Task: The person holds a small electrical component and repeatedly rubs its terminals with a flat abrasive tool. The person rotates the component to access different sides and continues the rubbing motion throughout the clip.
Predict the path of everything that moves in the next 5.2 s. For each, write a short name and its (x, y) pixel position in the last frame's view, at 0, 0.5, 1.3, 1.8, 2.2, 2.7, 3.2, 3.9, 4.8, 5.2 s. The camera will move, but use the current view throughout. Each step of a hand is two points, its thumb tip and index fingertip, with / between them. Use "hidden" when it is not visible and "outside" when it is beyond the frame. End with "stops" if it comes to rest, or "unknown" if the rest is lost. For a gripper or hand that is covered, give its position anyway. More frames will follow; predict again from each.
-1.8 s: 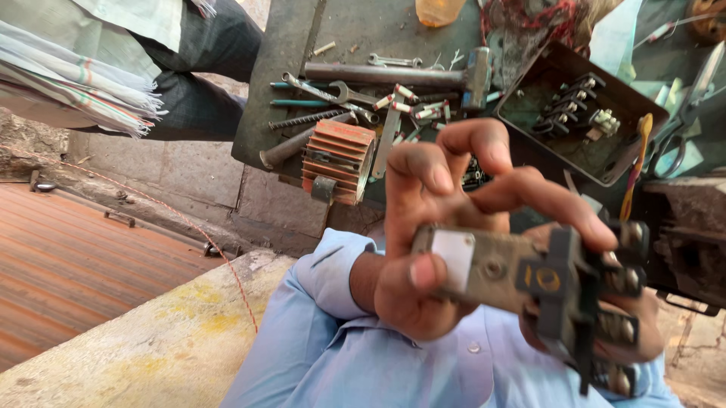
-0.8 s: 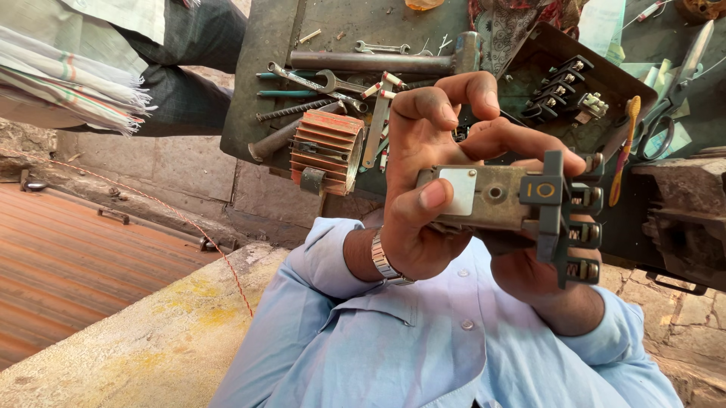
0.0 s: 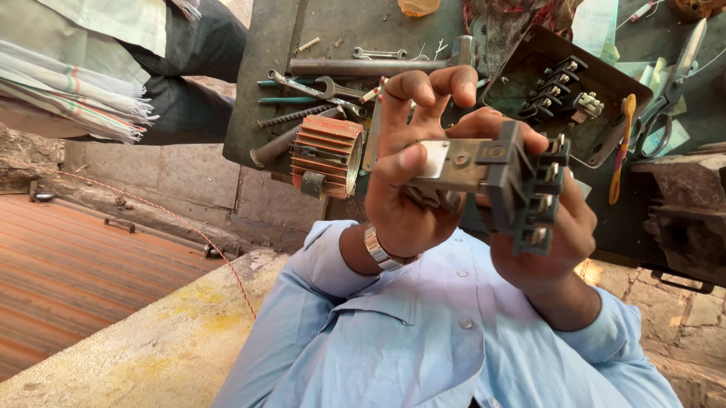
black and metal electrical contactor: (493, 176) (496, 183) (482, 178) (477, 176) (472, 182) (463, 183) (463, 189) (480, 213) (479, 228) (466, 190)
flat dark abrasive strip: (483, 225) (470, 228) (461, 211) (459, 203) (451, 214) (448, 216) (448, 220) (463, 240) (467, 254) (447, 224)
left hand: (416, 147)/(476, 108) (427, 157)/(443, 120) (419, 163)/(417, 125) (415, 162)/(409, 123) (407, 160)/(424, 132) (400, 163)/(416, 131) (400, 166)/(414, 138) (414, 198)/(423, 159) (418, 221)/(416, 182) (404, 183)/(403, 149)
right hand: (477, 189)/(491, 175) (458, 195)/(457, 191) (470, 193)/(463, 189) (477, 190)/(471, 178) (478, 196)/(468, 185) (470, 204)/(450, 192) (466, 203)/(447, 191) (474, 218)/(457, 211) (480, 232)/(461, 229) (466, 210)/(447, 197)

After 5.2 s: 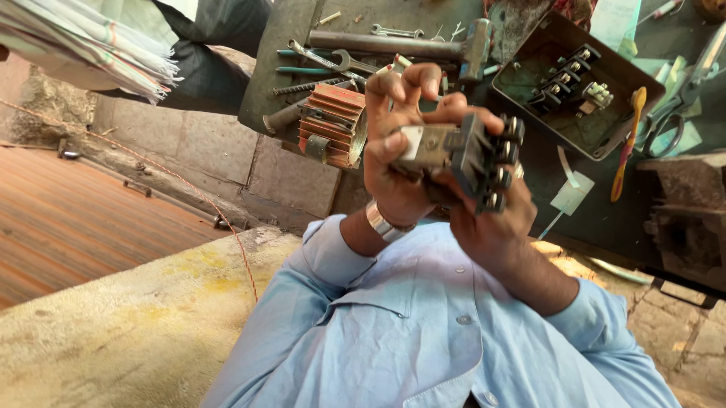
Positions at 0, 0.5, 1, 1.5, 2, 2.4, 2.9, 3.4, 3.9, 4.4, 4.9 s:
black and metal electrical contactor: (459, 155) (463, 133) (457, 137) (457, 135) (453, 133) (465, 137) (466, 137) (454, 134) (458, 142) (459, 145) (477, 156)
flat dark abrasive strip: (442, 195) (446, 167) hidden hidden hidden hidden hidden (657, 270) (569, 136) (563, 180) (538, 212)
left hand: (401, 143)/(404, 114) (407, 111)/(414, 78) (397, 102)/(413, 86) (400, 101)/(420, 89) (397, 101)/(417, 88) (408, 106)/(428, 87) (413, 107)/(430, 96) (403, 107)/(422, 91) (406, 111)/(425, 97) (408, 114)/(427, 100) (417, 113)/(439, 116)
right hand: (462, 184)/(444, 167) (451, 160)/(443, 145) (463, 163)/(482, 133) (475, 170)/(479, 139) (503, 179)/(503, 143) (507, 169)/(523, 142) (511, 152)/(518, 129) (606, 238)/(598, 212) (537, 157)/(532, 142) (515, 183)/(515, 164) (493, 185)/(492, 162)

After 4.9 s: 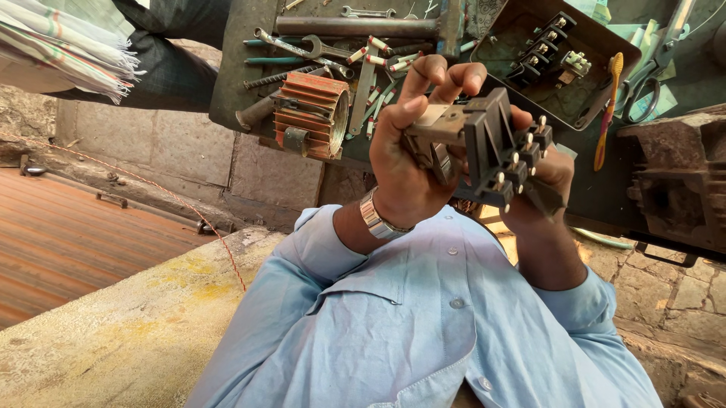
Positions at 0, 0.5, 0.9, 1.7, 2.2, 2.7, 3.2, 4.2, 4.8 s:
black and metal electrical contactor: (479, 142) (487, 143) (494, 148) (492, 156) (491, 156) (488, 153) (486, 150) (465, 123) (463, 124)
flat dark abrasive strip: (543, 195) (523, 217) (523, 223) (535, 212) (534, 211) (533, 206) (529, 208) (457, 209) (438, 190)
left hand: (413, 99)/(436, 101) (418, 106)/(439, 92) (433, 116)/(448, 93) (433, 116)/(450, 90) (430, 121)/(446, 92) (430, 116)/(444, 91) (431, 111)/(446, 88) (405, 92)/(422, 85) (410, 94)/(423, 86)
right hand: (494, 170)/(491, 146) (476, 186)/(469, 175) (473, 189)/(472, 175) (472, 194)/(463, 168) (462, 176)/(463, 157) (467, 179)/(467, 163) (470, 177)/(469, 163) (438, 177)/(444, 156) (452, 191)/(432, 133)

